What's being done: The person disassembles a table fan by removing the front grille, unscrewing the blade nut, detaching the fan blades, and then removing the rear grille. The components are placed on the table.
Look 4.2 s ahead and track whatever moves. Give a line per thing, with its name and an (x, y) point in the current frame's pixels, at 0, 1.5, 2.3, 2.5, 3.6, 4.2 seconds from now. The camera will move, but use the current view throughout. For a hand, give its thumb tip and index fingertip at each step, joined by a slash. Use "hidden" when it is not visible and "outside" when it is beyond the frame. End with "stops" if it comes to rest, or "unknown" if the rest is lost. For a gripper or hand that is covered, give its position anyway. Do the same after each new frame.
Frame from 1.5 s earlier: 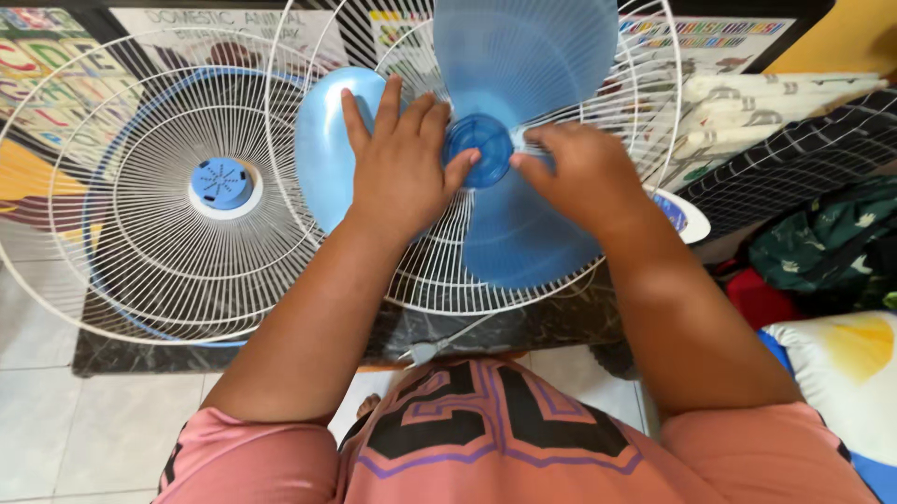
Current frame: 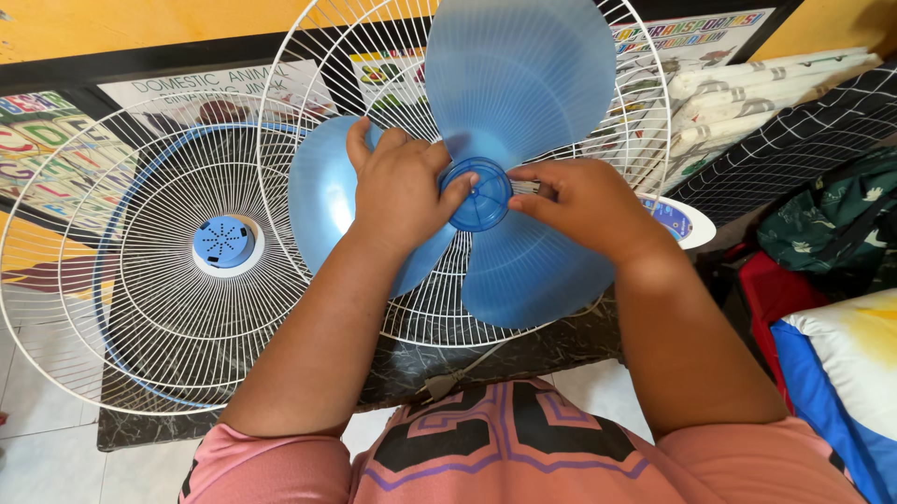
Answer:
blue three-blade fan propeller: (476, 193) (474, 189) (457, 216) (430, 224) (133, 232) (211, 219)
left hand: (473, 181)/(443, 170) (451, 221)/(443, 202) (407, 265)/(408, 228) (369, 272)/(376, 240) (29, 286)/(80, 254) (3, 285)/(29, 257)
right hand: (517, 208)/(515, 177) (528, 251)/(488, 190) (520, 272)/(467, 209) (493, 277)/(445, 228) (214, 292)/(179, 291) (281, 263)/(275, 254)

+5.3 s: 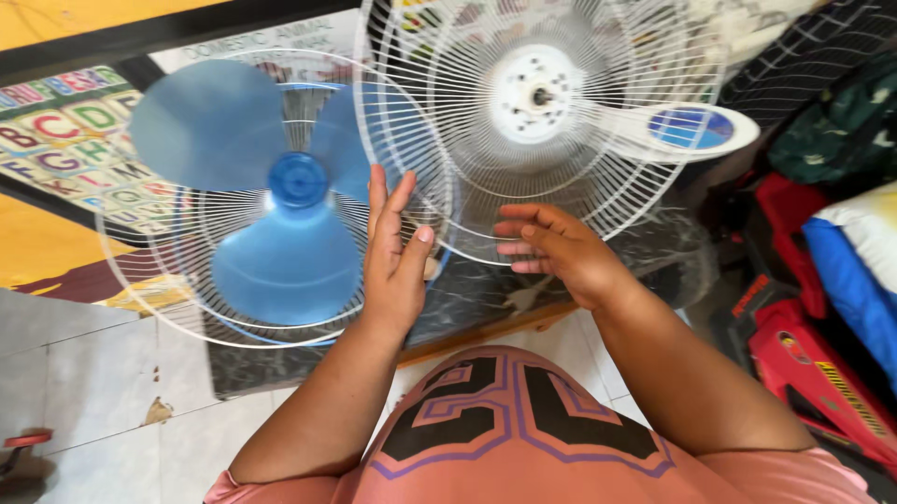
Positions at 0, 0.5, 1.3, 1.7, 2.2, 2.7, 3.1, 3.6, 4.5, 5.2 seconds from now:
white plastic lock nut: (538, 95) (538, 95) (538, 95) (560, 96) (564, 100) (572, 94) (578, 89) (576, 91) (575, 89) (593, 75)
white fan with rear wire grille: (535, 94) (535, 94) (535, 94) (535, 94) (535, 94) (535, 94) (535, 94) (535, 94) (535, 94) (581, 76)
left hand: (426, 229)/(410, 178) (553, 229)/(545, 186) (556, 164)/(542, 108) (553, 158)/(536, 73) (557, 163)/(553, 75) (556, 134)/(557, 66) (566, 125)/(563, 64) (563, 124)/(561, 72) (459, 185)/(384, 151) (470, 191)/(406, 135)
right hand: (526, 227)/(505, 212) (619, 236)/(597, 220) (559, 129)/(585, 74) (544, 122)/(567, 67) (549, 125)/(572, 69) (557, 130)/(581, 67) (583, 114)/(593, 62) (583, 111)/(582, 60) (554, 116)/(580, 61) (569, 105)/(602, 47)

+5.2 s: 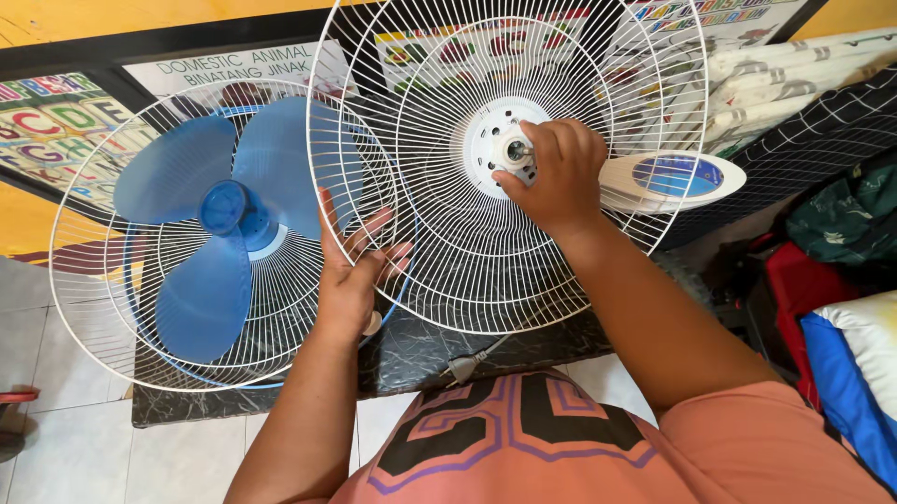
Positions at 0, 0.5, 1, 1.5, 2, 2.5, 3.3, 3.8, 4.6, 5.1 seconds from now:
white plastic lock nut: (516, 151) (515, 172) (502, 176) stops
white fan with rear wire grille: (512, 147) (511, 170) (501, 173) (499, 170) (498, 173) (498, 177) (503, 177) (500, 180) (501, 180) (501, 173)
left hand: (380, 257)/(320, 195) (356, 276)/(304, 205) (331, 253)/(285, 193) (329, 258)/(283, 181) (329, 260)/(285, 181) (328, 265)/(283, 189) (336, 269)/(289, 192) stops
right hand: (496, 176)/(525, 126) (501, 199)/(525, 153) (482, 196)/(514, 151) (485, 196)/(516, 153) (495, 202)/(515, 155) (494, 212)/(518, 152) (494, 204)/(499, 161) (515, 212)/(495, 160) (524, 202)/(494, 165) (489, 222)/(528, 171)

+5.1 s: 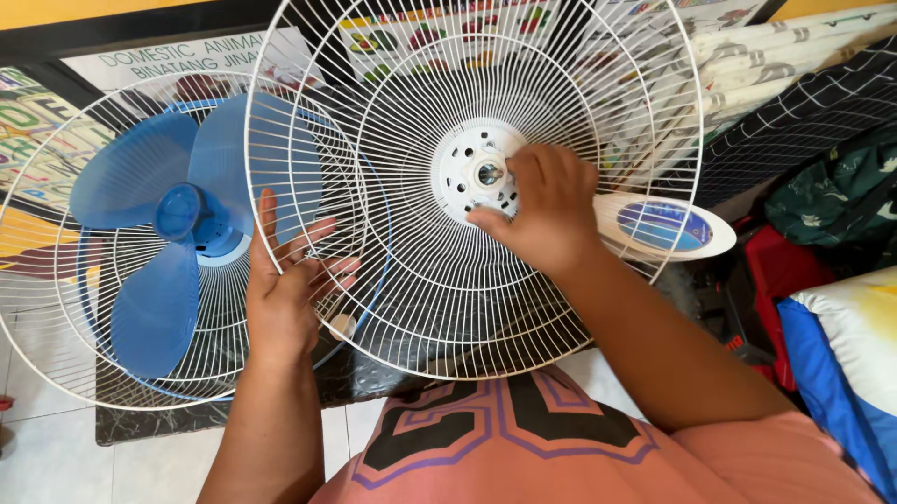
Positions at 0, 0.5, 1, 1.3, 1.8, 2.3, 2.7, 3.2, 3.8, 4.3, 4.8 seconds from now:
left hand: (311, 270)/(262, 195) (313, 274)/(261, 198) (311, 273)/(262, 198) (317, 275)/(266, 203) (319, 275)/(267, 200) (316, 281)/(264, 206) (317, 286)/(265, 213) (319, 283)/(269, 210) stops
right hand: (472, 220)/(511, 168) (471, 196)/(499, 148) (482, 202)/(491, 133) (459, 205)/(499, 145) (471, 193)/(488, 144) (490, 209)/(502, 125) (489, 213)/(476, 157) (498, 193)/(514, 139) (501, 201)/(467, 155) (496, 206)/(483, 144) (508, 193)/(482, 140)

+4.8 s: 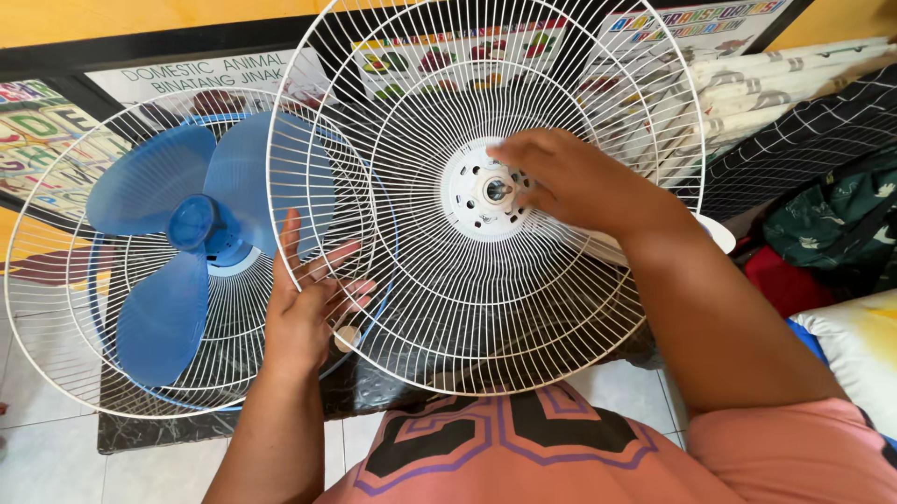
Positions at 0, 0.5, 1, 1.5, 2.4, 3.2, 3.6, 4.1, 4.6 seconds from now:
left hand: (327, 290)/(289, 218) (328, 292)/(291, 214) (323, 291)/(287, 213) (336, 291)/(295, 217) (341, 293)/(299, 227) (338, 297)/(295, 230) (340, 305)/(299, 237) (343, 299)/(302, 236) (340, 301)/(304, 247)
right hand: (514, 205)/(490, 154) (520, 191)/(498, 158) (519, 166)/(506, 156) (501, 163)/(511, 150) (520, 213)/(504, 150) (490, 220)/(489, 158) (531, 185)/(562, 130) (481, 233)/(502, 143) (493, 217)/(504, 161)

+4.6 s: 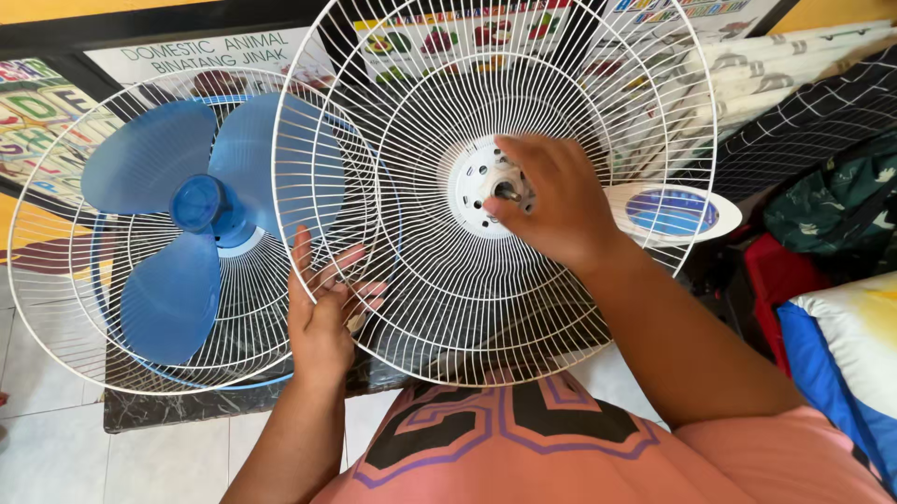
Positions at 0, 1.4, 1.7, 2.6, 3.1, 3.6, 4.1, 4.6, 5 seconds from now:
white plastic lock nut: (505, 189) (506, 179) (505, 186) (506, 176) (514, 190) (508, 176) (511, 166) (418, 405) (385, 373)
white fan with rear wire grille: (498, 186) (502, 184) (499, 179) (500, 176) (501, 177) (496, 173) (500, 166) (491, 142) (491, 144)
left hand: (338, 290)/(300, 235) (344, 293)/(306, 235) (345, 297)/(306, 239) (346, 291)/(306, 236) (344, 288)/(305, 232) (337, 278)/(300, 222) (348, 269)/(307, 215) (342, 248)/(298, 188) (340, 243)/(287, 180)
right hand: (494, 204)/(506, 146) (471, 261)/(487, 246) (495, 213)/(501, 161) (470, 250)/(470, 244) (477, 240)/(466, 235) (516, 224)/(502, 215) (496, 185)/(505, 127) (431, 429)/(405, 383) (398, 395)/(376, 355)

